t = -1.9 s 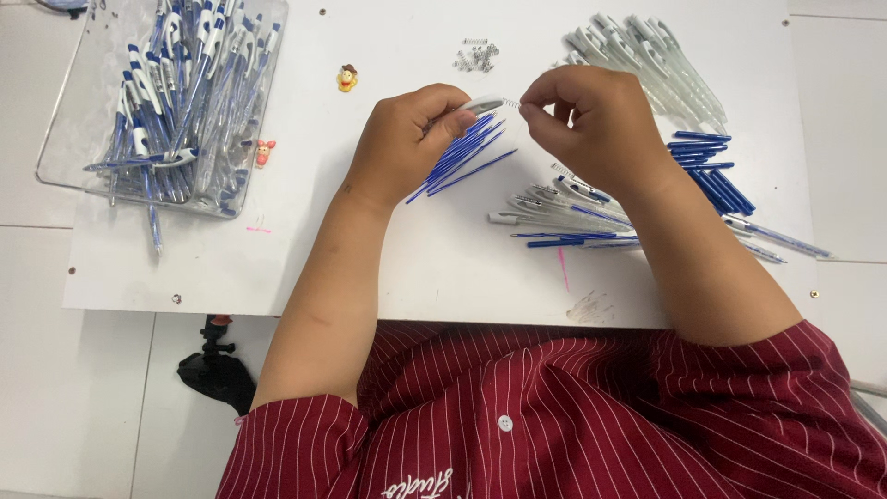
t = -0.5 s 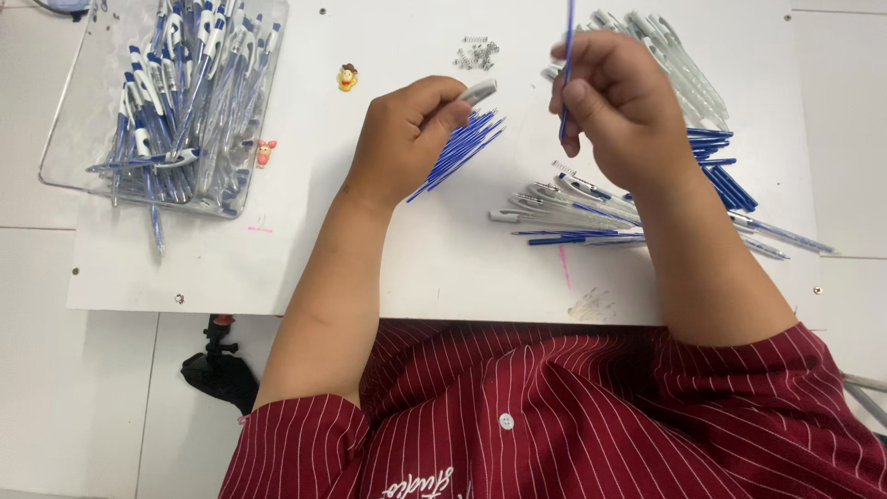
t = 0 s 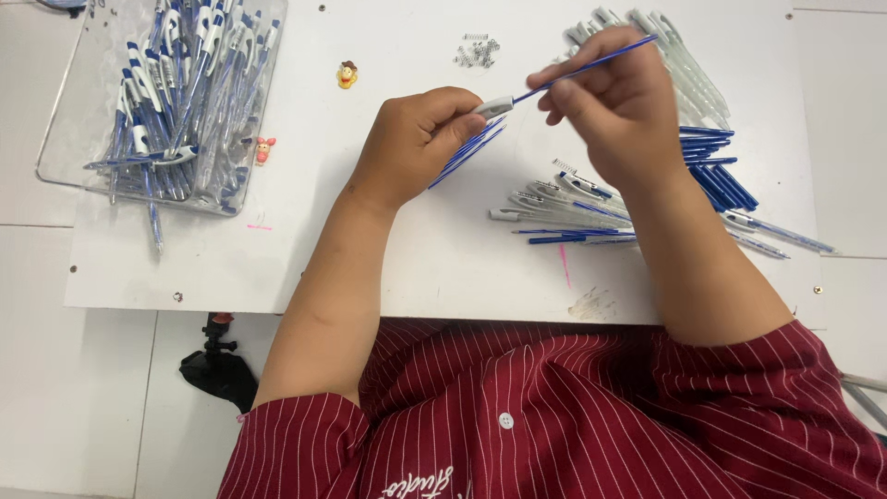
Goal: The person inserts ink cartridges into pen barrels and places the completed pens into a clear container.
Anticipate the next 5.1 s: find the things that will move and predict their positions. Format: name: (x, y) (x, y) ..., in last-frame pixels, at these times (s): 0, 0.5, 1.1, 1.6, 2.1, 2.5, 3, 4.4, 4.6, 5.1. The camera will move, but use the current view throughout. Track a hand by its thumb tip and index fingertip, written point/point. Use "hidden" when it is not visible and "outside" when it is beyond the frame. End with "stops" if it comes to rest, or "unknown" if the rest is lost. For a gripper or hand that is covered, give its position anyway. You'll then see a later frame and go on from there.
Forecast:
clear pen barrel with white clip: (480, 111) (472, 108) (486, 124) (486, 125) (489, 126) (491, 127) (498, 118) (180, 79) (173, 85) (153, 106)
clear pen barrel with white clip: hidden (590, 101) hidden hidden hidden hidden hidden (583, 98) (580, 100) (418, 58)
dark blue pen plunger: hidden (651, 169) (573, 124) (558, 95) (545, 106) (541, 107) hidden hidden hidden hidden
left hand: (480, 117)/(478, 132) (472, 114)/(462, 129) (487, 131)/(471, 150) (487, 136)/(481, 149) (488, 134)/(484, 149) (498, 146)/(503, 137) (479, 138)/(472, 157) (182, 83)/(174, 64) (204, 37)/(219, 31) (415, 54)/(437, 58)
right hand: (556, 87)/(581, 67) (640, 170)/(661, 162) (575, 115)/(561, 79) (569, 86)/(587, 73) (551, 109)/(548, 101) (537, 108)/(528, 105) (558, 92)/(553, 97) (595, 113)/(604, 103) (593, 110)/(596, 111) (483, 98)/(473, 80)

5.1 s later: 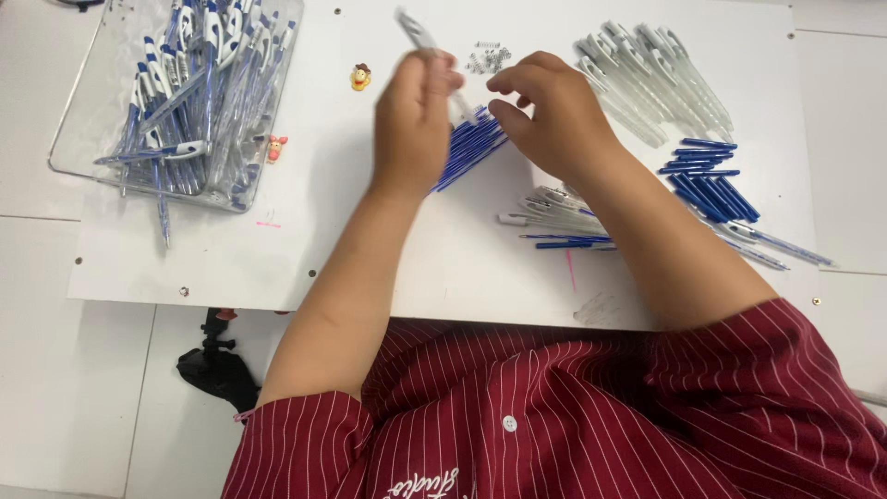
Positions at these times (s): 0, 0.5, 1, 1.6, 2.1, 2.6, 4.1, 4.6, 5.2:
clear pen barrel with white clip: (438, 64) (451, 68) (482, 92) (465, 80) (453, 73) (492, 102) (460, 72) (488, 99) (492, 114)
thin blue ink cartridge: hidden hidden hidden hidden (470, 164) (604, 19) hidden hidden hidden
left hand: (434, 60)/(454, 65) (438, 79)/(460, 55) (463, 98)/(486, 91) (449, 84)/(471, 76) (434, 77)/(457, 71) (472, 103)/(497, 101) (454, 91)/(462, 79) (476, 117)/(484, 103) (483, 126)/(488, 117)
right hand: (496, 105)/(487, 88) (489, 102)/(479, 106) (543, 51)/(534, 48) (513, 79)/(510, 51) (489, 140)/(479, 146) (584, 30)/(582, 38) (516, 107)/(519, 89) (710, 136)/(695, 135) (695, 164)/(681, 165)

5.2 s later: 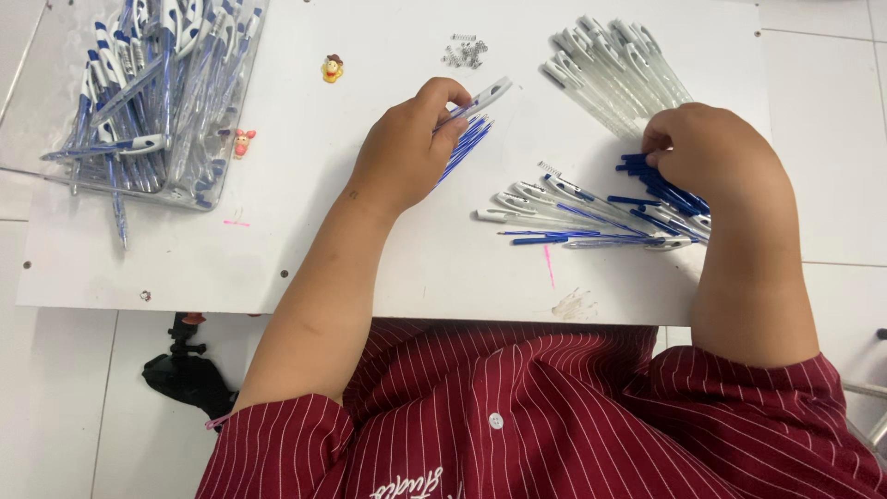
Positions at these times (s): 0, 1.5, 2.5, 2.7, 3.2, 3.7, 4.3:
clear pen barrel with white clip: (466, 109) (493, 120) (492, 135) (495, 139) (495, 132) (494, 138) (121, 5)
dark blue pen plunger: (649, 158) (578, 79) (560, 104) (559, 113) (547, 109) hidden hidden
left hand: (456, 122)/(461, 112) (481, 137)/(497, 131) (479, 145)/(491, 150) (478, 147)/(493, 155) (482, 144)/(492, 147) (481, 149)/(484, 150) (118, 11)/(113, 38)
right hand: (664, 159)/(650, 160) (594, 67)/(579, 65) (558, 97)/(552, 119) (558, 111)/(545, 127) (554, 99)/(549, 120) (548, 113)/(552, 128) (701, 46)/(695, 52)

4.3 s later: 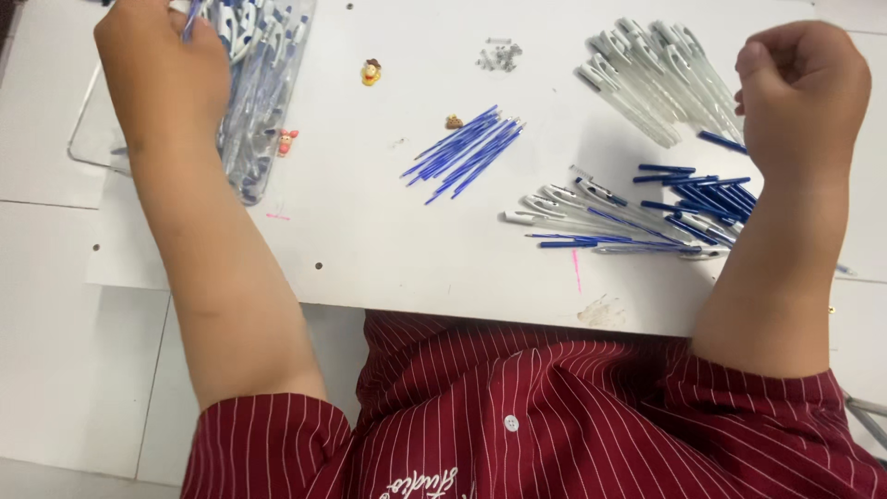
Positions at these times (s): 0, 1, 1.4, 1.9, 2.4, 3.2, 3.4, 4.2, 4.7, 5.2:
clear pen barrel with white clip: (625, 105) (618, 105) (606, 100) (457, 78) (450, 55) (481, 84) (479, 84) (498, 99) (497, 114) (480, 84)
small metal spring: hidden hidden hidden hidden hidden (528, 34) (524, 40) (542, 65) hidden hidden
left hand: (187, 25)/(182, 50) (391, 35)/(397, 24) (460, 94)/(465, 101) (457, 63)/(480, 60) (451, 64)/(457, 60) (486, 98)/(480, 83) (485, 97)/(477, 85) (501, 116)/(496, 95) (503, 126)/(494, 114) (484, 100)/(478, 86)
right hand: (757, 50)/(750, 57) (643, 110)/(652, 110) (628, 124)/(627, 132) (512, 99)/(508, 107) (510, 35)/(502, 41) (540, 15)/(541, 32) (541, 22)/(540, 36) (542, 76)/(542, 58) (666, 166)/(664, 160) (547, 191)/(541, 189)

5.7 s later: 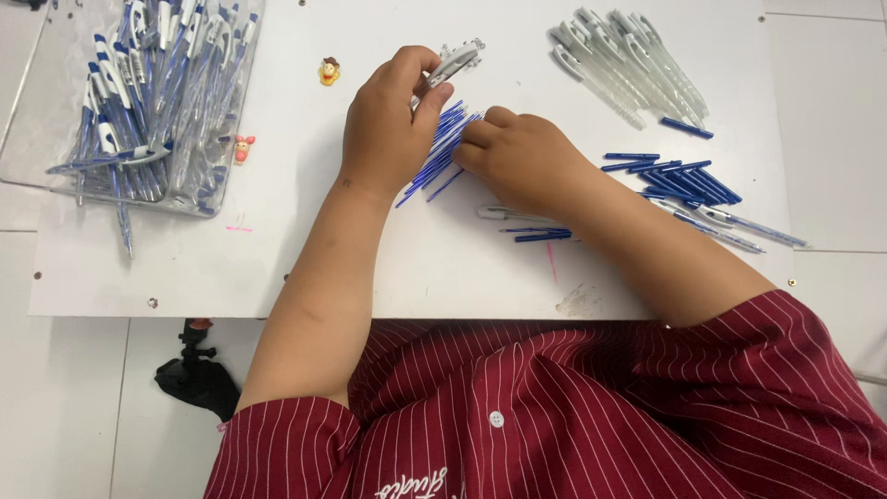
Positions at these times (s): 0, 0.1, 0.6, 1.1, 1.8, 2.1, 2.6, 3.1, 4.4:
clear pen barrel with white clip: (437, 78) (435, 76) (470, 95) (482, 110) (463, 106) (465, 98) (474, 109) (483, 122) (496, 128)
thin blue ink cartridge: (459, 175) (464, 176) (646, 30) (588, 52) hidden hidden hidden hidden hidden
dark blue pen plunger: hidden hidden hidden hidden (609, 149) (573, 112) (558, 93) (536, 106) (543, 105)
left hand: (441, 87)/(436, 73) (437, 86)/(433, 76) (473, 112)/(470, 98) (488, 127)/(488, 113) (466, 115)/(459, 107) (472, 112)/(467, 98) (483, 120)/(481, 113) (491, 134)/(494, 126) (483, 143)/(483, 156)
right hand: (486, 161)/(471, 159) (493, 158)/(472, 158) (637, 27)/(652, 27) (557, 78)/(564, 62) (615, 158)/(611, 156) (573, 104)/(572, 101) (563, 90)/(561, 93) (545, 101)/(535, 99) (556, 100)/(556, 123)

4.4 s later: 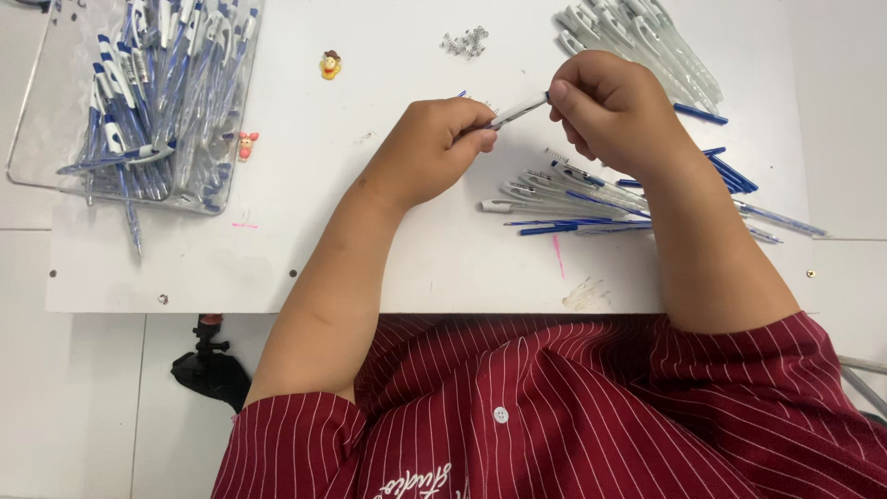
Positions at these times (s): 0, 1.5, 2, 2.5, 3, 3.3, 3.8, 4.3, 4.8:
clear pen barrel with white clip: (499, 121) (137, 72) hidden hidden hidden hidden hidden hidden hidden
clear pen barrel with white clip: hidden (599, 68) (577, 42) (378, 27) (412, 35) (430, 58) (424, 72) (419, 76) (428, 86)
tangle of small metal springs: (464, 42) (464, 42) (464, 42) (464, 42) (476, 58) (526, 98) (540, 92) (543, 95) (560, 123)
left hand: (485, 137)/(486, 150) (143, 82)/(136, 61) (163, 18)/(178, 7) (385, 37)/(387, 7) (409, 46)/(410, 29) (434, 73)/(432, 70) (427, 88)/(422, 89) (422, 92)/(417, 78) (432, 100)/(426, 92)
right hand: (560, 90)/(561, 114) (622, 88)/(628, 97) (599, 75)/(601, 76) (511, 33)/(501, 27) (490, 49)/(487, 47) (540, 103)/(540, 104) (574, 127)/(584, 132) (559, 95)/(557, 100) (598, 90)/(586, 87)

